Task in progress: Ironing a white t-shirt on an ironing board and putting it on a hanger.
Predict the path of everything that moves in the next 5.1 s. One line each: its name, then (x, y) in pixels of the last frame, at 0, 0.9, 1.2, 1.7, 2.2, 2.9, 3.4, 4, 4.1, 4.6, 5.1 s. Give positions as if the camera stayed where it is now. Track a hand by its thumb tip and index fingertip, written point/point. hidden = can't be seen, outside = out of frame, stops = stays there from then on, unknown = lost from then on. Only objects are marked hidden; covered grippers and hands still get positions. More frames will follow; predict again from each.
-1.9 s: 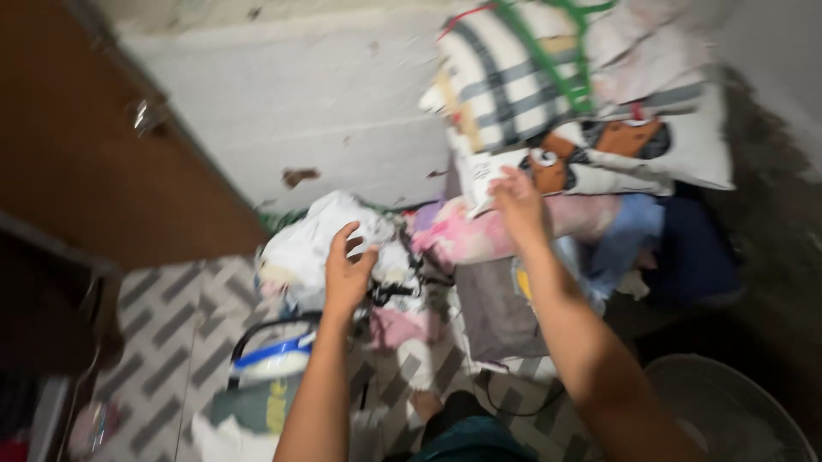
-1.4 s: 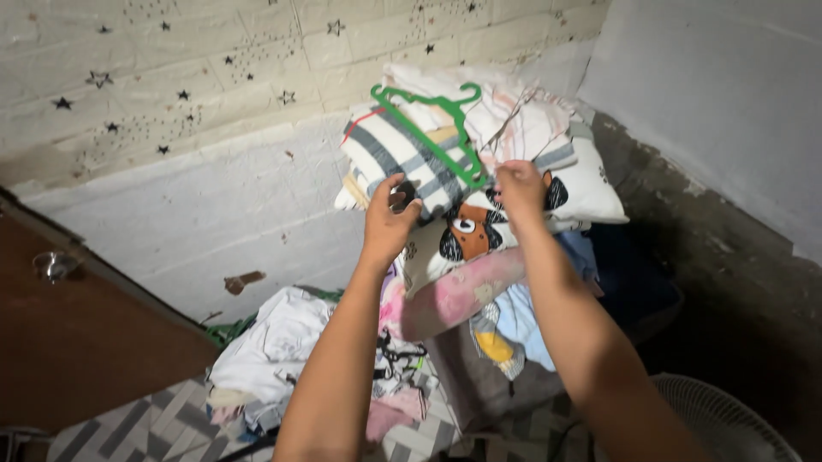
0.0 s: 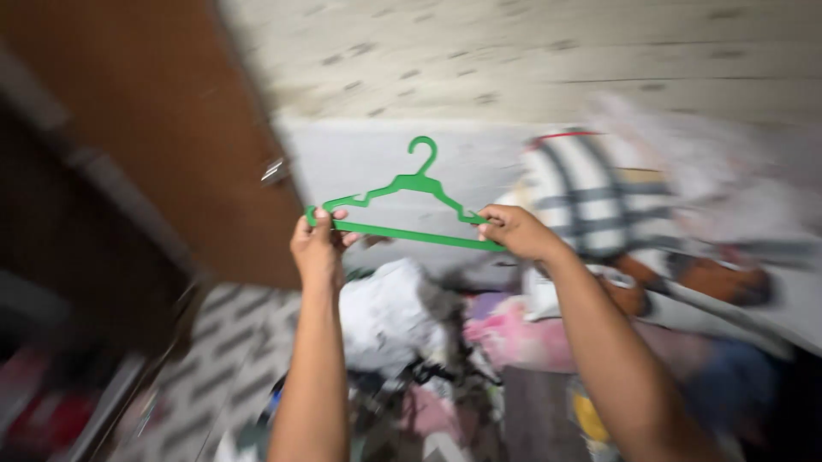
green plastic hanger: (408, 209) outside outside outside outside outside outside outside outside outside outside
left hand: (319, 211)/(326, 211) outside outside outside outside outside outside outside outside outside outside
right hand: (479, 230)/(473, 227) outside outside outside outside outside outside outside outside outside outside

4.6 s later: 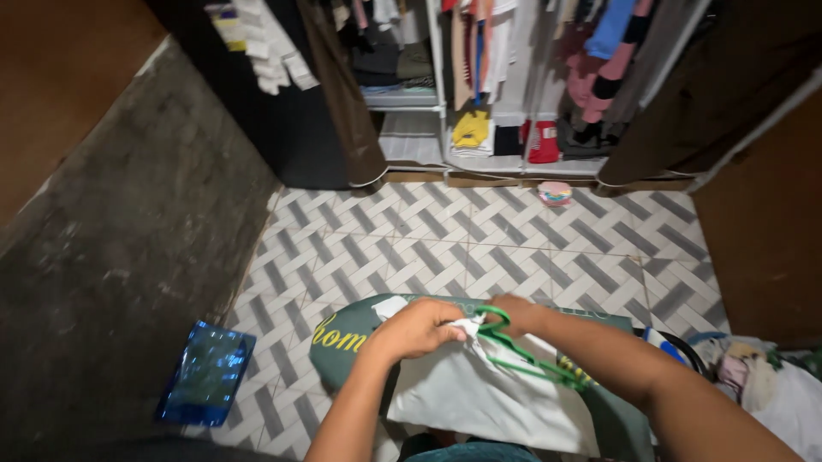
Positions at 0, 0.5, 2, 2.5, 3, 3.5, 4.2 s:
green plastic hanger: (493, 339) (463, 281) (534, 317) (476, 257) (536, 254) (540, 260) (564, 277)
white t-shirt with red triangle logo: (482, 391) (485, 367) (487, 382) (484, 358) (514, 359) (527, 364) (516, 382)
left hand: (463, 336)/(460, 329) (440, 291)/(434, 293) (497, 310)/(491, 307) (448, 269)/(443, 266) (507, 260)/(499, 257) (505, 269)/(502, 263) (422, 282)/(418, 275)
right hand: (488, 335)/(486, 325) (564, 295)/(544, 285) (472, 308)/(464, 300) (581, 280)/(567, 261) (572, 279)/(559, 237) (612, 278)/(619, 262) (634, 307)/(634, 297)

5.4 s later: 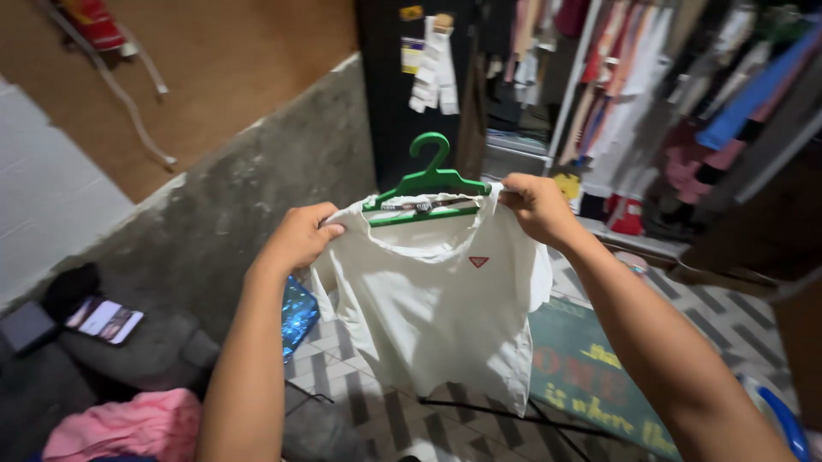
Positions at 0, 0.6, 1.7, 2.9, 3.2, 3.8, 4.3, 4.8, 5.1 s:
green plastic hanger: (428, 190) (346, 149) (452, 87) (593, 82) (621, 57) (635, 1) hidden hidden hidden
white t-shirt with red triangle logo: (434, 302) (338, 236) (396, 113) (538, 89) (571, 75) (598, 13) (595, 7) outside outside
left hand: (344, 229)/(339, 223) (265, 188)/(253, 190) (388, 92)/(388, 92) (545, 71)/(548, 70) (595, 55)/(599, 53) outside outside outside (628, 6)/outside
right hand: (504, 198)/(503, 193) (402, 156)/(401, 151) (500, 113)/(501, 107) (594, 111)/(602, 89) (618, 76)/(624, 53) (626, 14)/outside outside outside outside

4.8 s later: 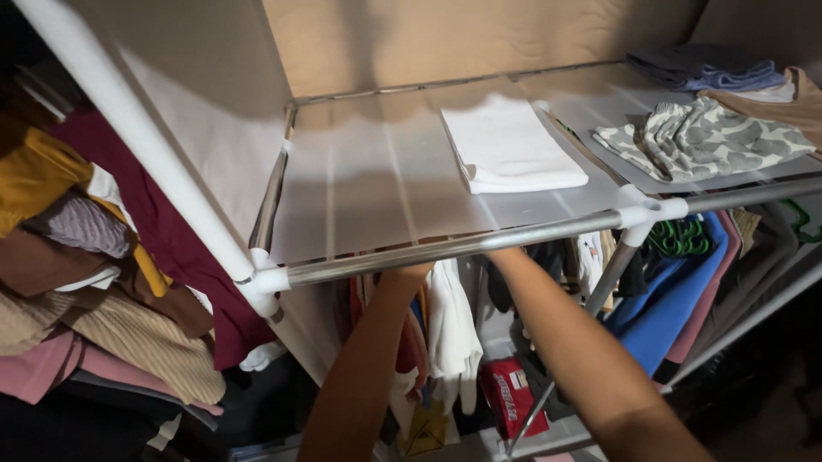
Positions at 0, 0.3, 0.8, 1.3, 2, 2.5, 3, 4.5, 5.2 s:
left hand: (396, 219)/(415, 208) (440, 223)/(433, 207) (530, 281)/(529, 252) (662, 379)/(668, 334) unknown
right hand: (457, 216)/(454, 205) (461, 220)/(454, 210) (550, 276)/(544, 247) outside unknown

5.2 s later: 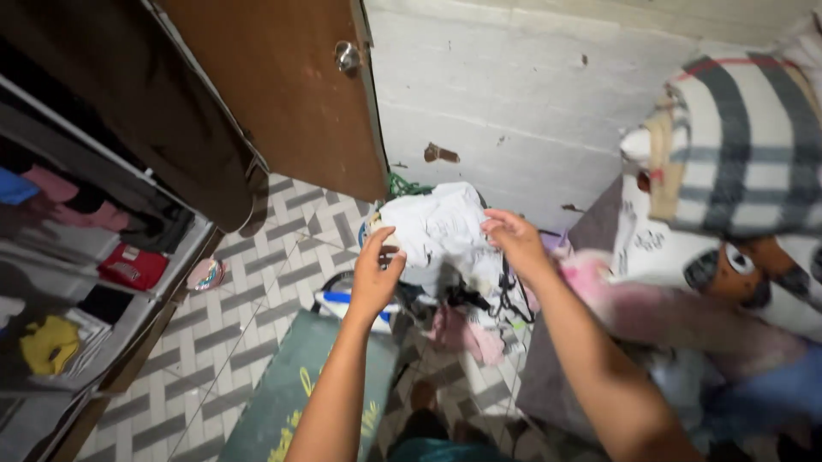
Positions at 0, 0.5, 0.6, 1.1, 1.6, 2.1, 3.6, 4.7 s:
white t-shirt with navy label: (437, 231) (430, 228) (429, 227) (442, 223) (454, 230) (467, 251) (502, 215) (460, 236)
green plastic hanger: hidden hidden hidden hidden (439, 202) hidden (539, 135) (544, 149)
left hand: (404, 256)/(395, 230) (397, 220)/(387, 202) (395, 223)/(385, 207) (395, 232)/(391, 226) (432, 224)/(442, 235) (476, 250)/(478, 236) (483, 148)/(484, 145) (479, 156)/(479, 153)
right hand: (492, 224)/(487, 212) (438, 207)/(438, 201) (430, 214)/(434, 208) (419, 230)/(421, 230) (487, 241)/(486, 244) (515, 241)/(509, 243) (542, 153)/(535, 130) (543, 137)/(555, 138)

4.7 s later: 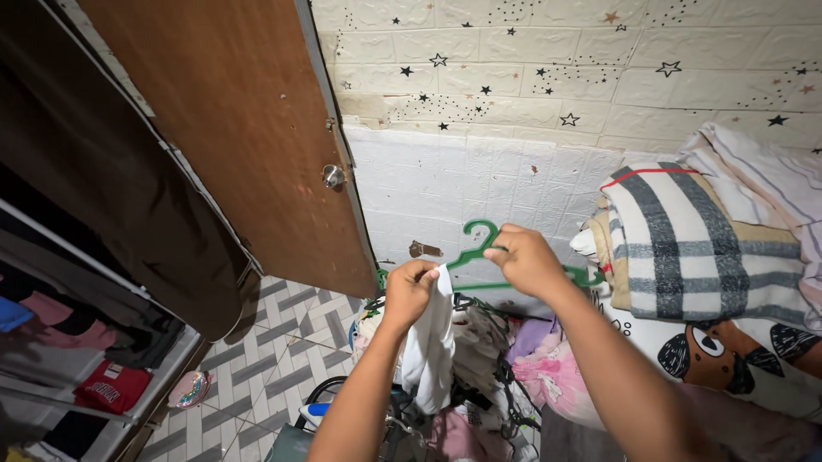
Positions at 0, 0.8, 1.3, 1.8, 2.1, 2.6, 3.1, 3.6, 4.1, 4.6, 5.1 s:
white t-shirt with navy label: (430, 340) (416, 334) (419, 326) (444, 317) (444, 331) (378, 383) outside outside outside outside outside
green plastic hanger: (488, 263) (514, 268) (500, 260) hidden hidden hidden hidden hidden hidden hidden hidden
left hand: (437, 270)/(437, 266) (390, 253)/(386, 258) (417, 255)/(415, 260) (418, 242)/(417, 248) (368, 264)/(368, 269) (459, 426)/(427, 382) outside outside outside outside outside
right hand: (485, 254)/(496, 254) (530, 258)/(533, 258) (516, 246)/(528, 231) (466, 321)/(463, 306) (490, 287)/(484, 294) (344, 294)/(313, 301) outside outside outside outside outside

